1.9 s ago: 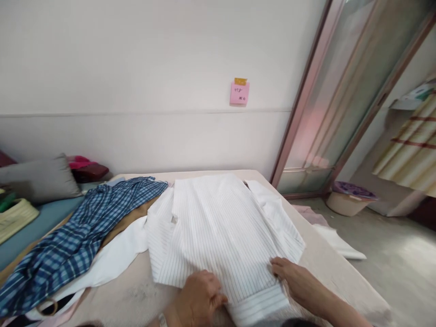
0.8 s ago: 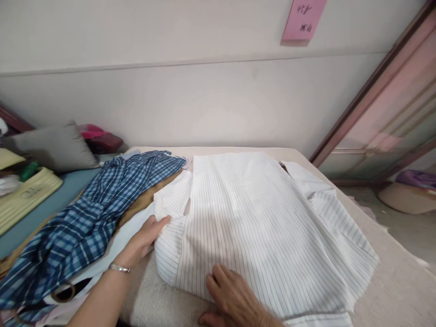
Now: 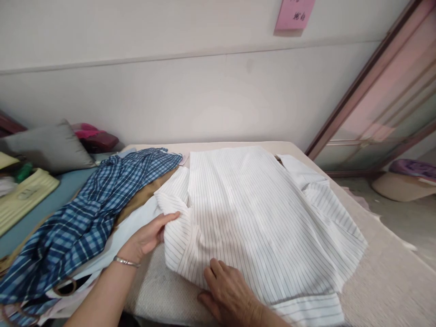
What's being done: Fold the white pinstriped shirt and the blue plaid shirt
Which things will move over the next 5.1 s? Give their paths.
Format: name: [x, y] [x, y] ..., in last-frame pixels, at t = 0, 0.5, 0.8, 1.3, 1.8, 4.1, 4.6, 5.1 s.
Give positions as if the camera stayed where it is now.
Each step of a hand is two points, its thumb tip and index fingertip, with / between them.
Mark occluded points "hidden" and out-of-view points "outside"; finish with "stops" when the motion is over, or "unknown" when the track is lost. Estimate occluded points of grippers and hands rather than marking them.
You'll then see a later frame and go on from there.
white pinstriped shirt: [251, 221] [253, 218] [264, 218] [263, 219] [261, 221] [261, 193] [263, 193] [259, 210]
left hand: [178, 213]/[183, 210] [204, 225]/[204, 213] [236, 275]/[232, 247] [222, 286]/[228, 277] [221, 295]/[230, 281] unknown
right hand: [204, 298]/[206, 282] [224, 241]/[228, 254] [239, 219]/[241, 222] [216, 220]/[207, 216] [284, 202]/[283, 206] [217, 163]/[213, 160] [217, 162]/[213, 159] [230, 176]/[230, 171]

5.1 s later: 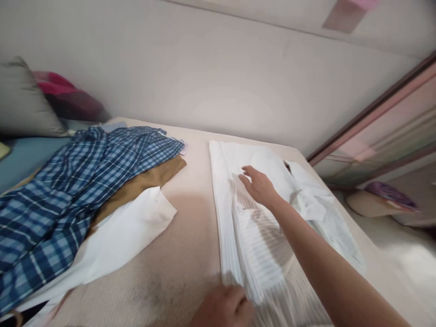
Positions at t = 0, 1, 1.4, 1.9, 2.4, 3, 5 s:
white pinstriped shirt: [271, 223] [276, 233] [278, 235] [277, 234] [277, 231] [279, 235] [275, 217]
right hand: [241, 177]/[242, 172] [308, 243]/[305, 237] [312, 241]/[310, 235] [319, 248]/[315, 239] [308, 245]/[309, 239] [313, 251]/[310, 247] [207, 184]/[214, 173]

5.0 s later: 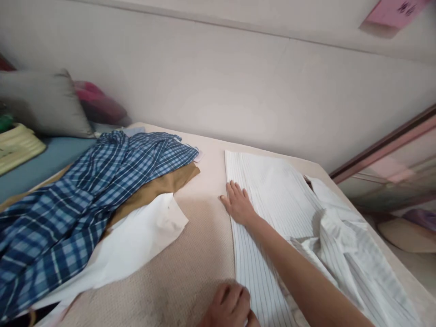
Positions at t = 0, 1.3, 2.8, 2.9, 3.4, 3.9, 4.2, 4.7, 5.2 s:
white pinstriped shirt: [300, 241] [313, 269] [291, 235] [291, 235] [293, 238] [299, 243] [302, 247] [300, 247] [303, 250]
left hand: [248, 309]/[252, 304] [254, 326]/[254, 306] [237, 167]/[232, 160] [237, 165]/[232, 158] [245, 168]/[240, 160] [248, 190]/[240, 177] [258, 217]/[250, 199] [255, 216]/[252, 204] [251, 209]/[246, 198]
right hand: [221, 195]/[228, 183] outside unknown

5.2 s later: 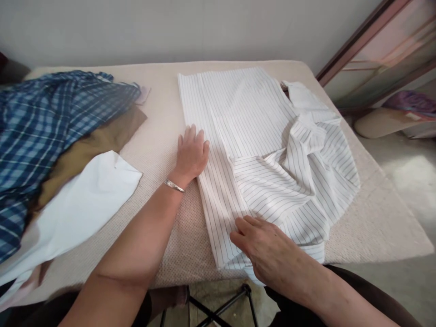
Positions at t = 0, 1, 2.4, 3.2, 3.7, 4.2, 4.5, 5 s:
white pinstriped shirt: [259, 163] [257, 159] [254, 165] [257, 168] [258, 166] [259, 162] [251, 161] [253, 152]
left hand: [208, 141]/[204, 132] [203, 142]/[197, 131] [247, 179]/[242, 155] [253, 182]/[244, 153] [252, 181]/[244, 153] [255, 182]/[252, 166] [270, 227]/[264, 217] [262, 248]/[251, 245]

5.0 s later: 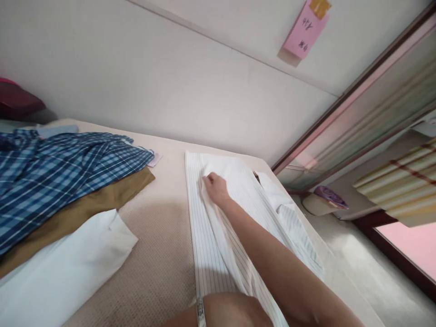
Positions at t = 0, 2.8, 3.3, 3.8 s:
white pinstriped shirt: [249, 232] [249, 239] [249, 238] [249, 243]
right hand: [209, 174]/[211, 181] [231, 273]/[240, 278] [235, 269]/[246, 285] [237, 278]/[248, 289]

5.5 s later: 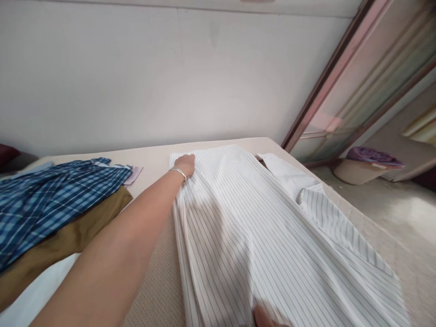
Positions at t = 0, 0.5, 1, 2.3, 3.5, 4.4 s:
white pinstriped shirt: [262, 238] [259, 238] [265, 252] [272, 278] [232, 239] hidden
left hand: [191, 170]/[194, 162] [198, 174]/[192, 167] [199, 181]/[190, 169] [246, 307]/[231, 262] [238, 159]/[230, 159] unknown

